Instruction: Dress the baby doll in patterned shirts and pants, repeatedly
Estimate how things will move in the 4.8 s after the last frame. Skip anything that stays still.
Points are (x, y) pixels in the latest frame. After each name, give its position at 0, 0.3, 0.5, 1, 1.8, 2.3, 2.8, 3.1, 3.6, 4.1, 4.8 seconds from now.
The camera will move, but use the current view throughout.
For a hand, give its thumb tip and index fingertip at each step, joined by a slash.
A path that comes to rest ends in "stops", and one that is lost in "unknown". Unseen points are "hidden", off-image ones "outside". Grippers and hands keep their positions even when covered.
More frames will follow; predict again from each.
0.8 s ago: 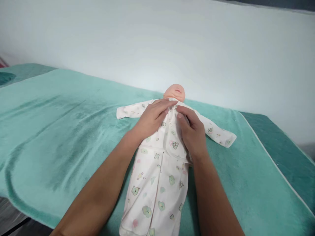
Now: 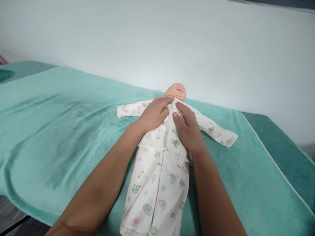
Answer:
baby doll in white patterned shirt and pants: (167, 144) (167, 143) (167, 143) (167, 143) (168, 138) (169, 140) (167, 139) (167, 141) (167, 141) (166, 144) (168, 133)
left hand: (165, 109)/(176, 99) (166, 108)/(175, 100) (166, 108)/(175, 100) (167, 107)/(176, 99) (123, 114)/(122, 103) (118, 109)/(114, 95) (116, 115)/(119, 105) (112, 128)/(116, 118) (133, 228)/(129, 213) (135, 222)/(130, 219) (140, 133)/(142, 134)
right hand: (174, 113)/(174, 103) (175, 105)/(171, 100) (175, 105)/(171, 99) (177, 107)/(174, 102) (223, 133)/(224, 131) (230, 124)/(233, 125) (226, 131)/(227, 126) (211, 140)/(214, 129) outside/(172, 221) outside (194, 134)/(188, 133)

